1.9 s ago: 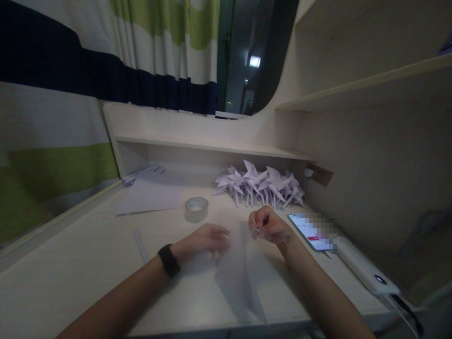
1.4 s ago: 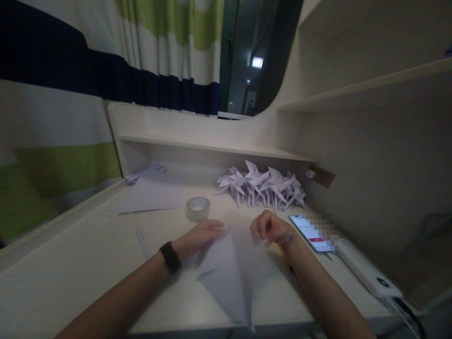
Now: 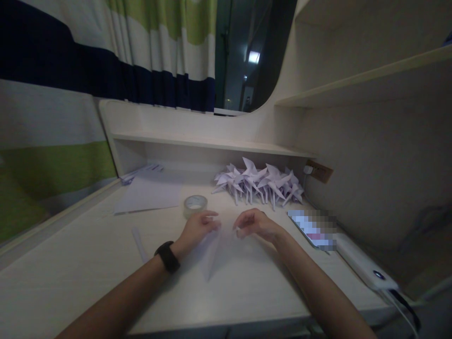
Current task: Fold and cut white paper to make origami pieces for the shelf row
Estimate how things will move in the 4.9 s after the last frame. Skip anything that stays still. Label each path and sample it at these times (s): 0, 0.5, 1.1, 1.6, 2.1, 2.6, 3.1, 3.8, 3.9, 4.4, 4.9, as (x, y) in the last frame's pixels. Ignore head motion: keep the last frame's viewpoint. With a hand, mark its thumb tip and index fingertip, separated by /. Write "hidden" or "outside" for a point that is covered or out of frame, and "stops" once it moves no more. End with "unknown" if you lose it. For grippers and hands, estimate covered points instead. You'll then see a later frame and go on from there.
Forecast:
white paper pinwheel sheet: (223, 245) (222, 247) (223, 247) (223, 249) (223, 249) (224, 249) (224, 247) (219, 237) (218, 236) stops
left hand: (221, 222)/(220, 218) (219, 222)/(218, 227) (224, 230)/(222, 225) (225, 231)/(223, 226) (226, 233)/(225, 227) (226, 233)/(225, 227) (226, 234)/(224, 227) (222, 221)/(221, 224) (222, 220)/(220, 223) (219, 222)/(218, 216) (217, 223)/(217, 218)
right hand: (240, 236)/(236, 228) (239, 238)/(236, 230) (239, 237)/(235, 229) (238, 239)/(234, 231) (236, 241)/(232, 234) (236, 242)/(233, 234) (233, 242)/(231, 234) (224, 235)/(222, 224) stops

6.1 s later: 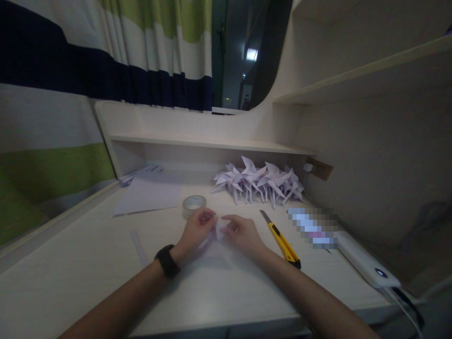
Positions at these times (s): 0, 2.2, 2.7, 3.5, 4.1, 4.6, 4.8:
white paper pinwheel sheet: (218, 231) (217, 242) (213, 247) (215, 238) (219, 230) stops
left hand: (216, 218)/(214, 217) (212, 225)/(212, 220) (210, 226)/(211, 212) (214, 220)/(214, 221) (218, 219)/(220, 220) stops
right hand: (223, 230)/(221, 219) (226, 244)/(226, 234) (229, 249)/(225, 239) (224, 237)/(221, 226) (223, 234)/(223, 219) (222, 235)/(223, 223) (222, 235)/(224, 223)

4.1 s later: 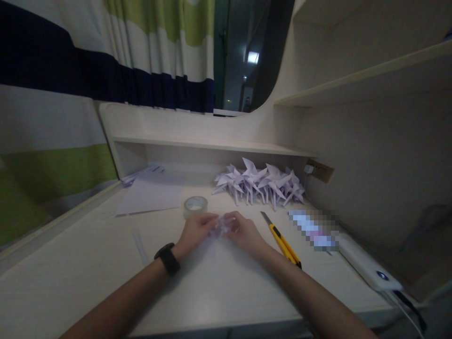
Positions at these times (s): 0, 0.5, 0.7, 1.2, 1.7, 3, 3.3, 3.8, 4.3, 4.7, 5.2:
left hand: (219, 220)/(221, 222) (219, 225)/(222, 222) (219, 223)/(219, 222) (217, 223)/(219, 220) (217, 224)/(220, 221) (218, 226)/(221, 221) (218, 226)/(221, 222) (219, 226)/(224, 227) (220, 226)/(224, 227) (221, 227)/(225, 231) (218, 226)/(225, 226)
right hand: (224, 235)/(224, 220) (223, 236)/(224, 224) (223, 236)/(225, 224) (225, 236)/(223, 227) (225, 236)/(224, 228) (222, 236)/(223, 229) (223, 235)/(223, 229) (223, 235)/(223, 228) (223, 235)/(225, 230) (223, 234)/(225, 230) (224, 234)/(223, 227)

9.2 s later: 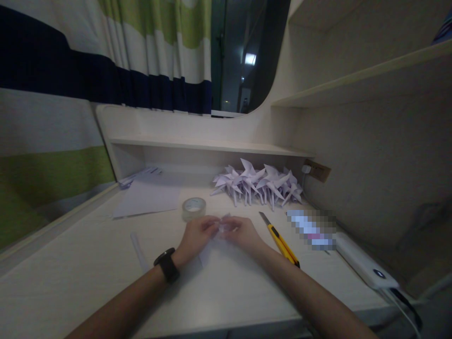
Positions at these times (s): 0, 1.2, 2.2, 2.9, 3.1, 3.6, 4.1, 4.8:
white paper pinwheel sheet: (220, 231) (222, 225) (218, 223) (215, 219) (217, 220) (219, 227) (222, 225) (222, 223)
left hand: (216, 225)/(221, 222) (218, 224)/(221, 219) (211, 214)/(199, 202) (206, 211)/(205, 209) (208, 214)/(209, 211) (211, 220)/(216, 219) (214, 222)/(217, 221) (216, 218)/(216, 213)
right hand: (220, 235)/(219, 225) (222, 230)/(222, 221) (228, 221)/(231, 213) (224, 226)/(226, 214) (224, 228)/(226, 213) (227, 236)/(222, 225) (226, 234)/(226, 227) (224, 229)/(226, 217)

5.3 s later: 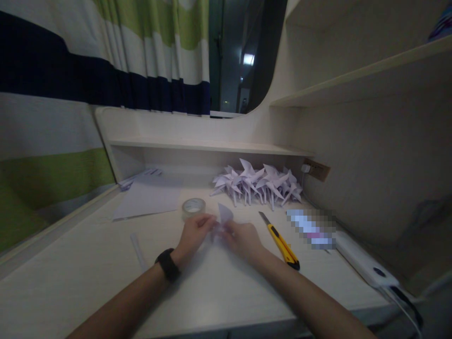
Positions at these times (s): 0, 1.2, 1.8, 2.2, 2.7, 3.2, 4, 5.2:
left hand: (217, 219)/(219, 222) (217, 224)/(214, 218) (216, 218)/(218, 220) (219, 223)/(217, 218) (212, 215)/(213, 221) (218, 220)/(222, 216) (215, 230)/(213, 230) (213, 215)/(204, 216)
right hand: (223, 233)/(226, 230) (223, 233)/(225, 231) (227, 230)/(226, 227) (227, 230)/(226, 227) (226, 231)/(223, 227) (228, 227)/(226, 225) (229, 229)/(224, 229) (230, 225)/(228, 224)

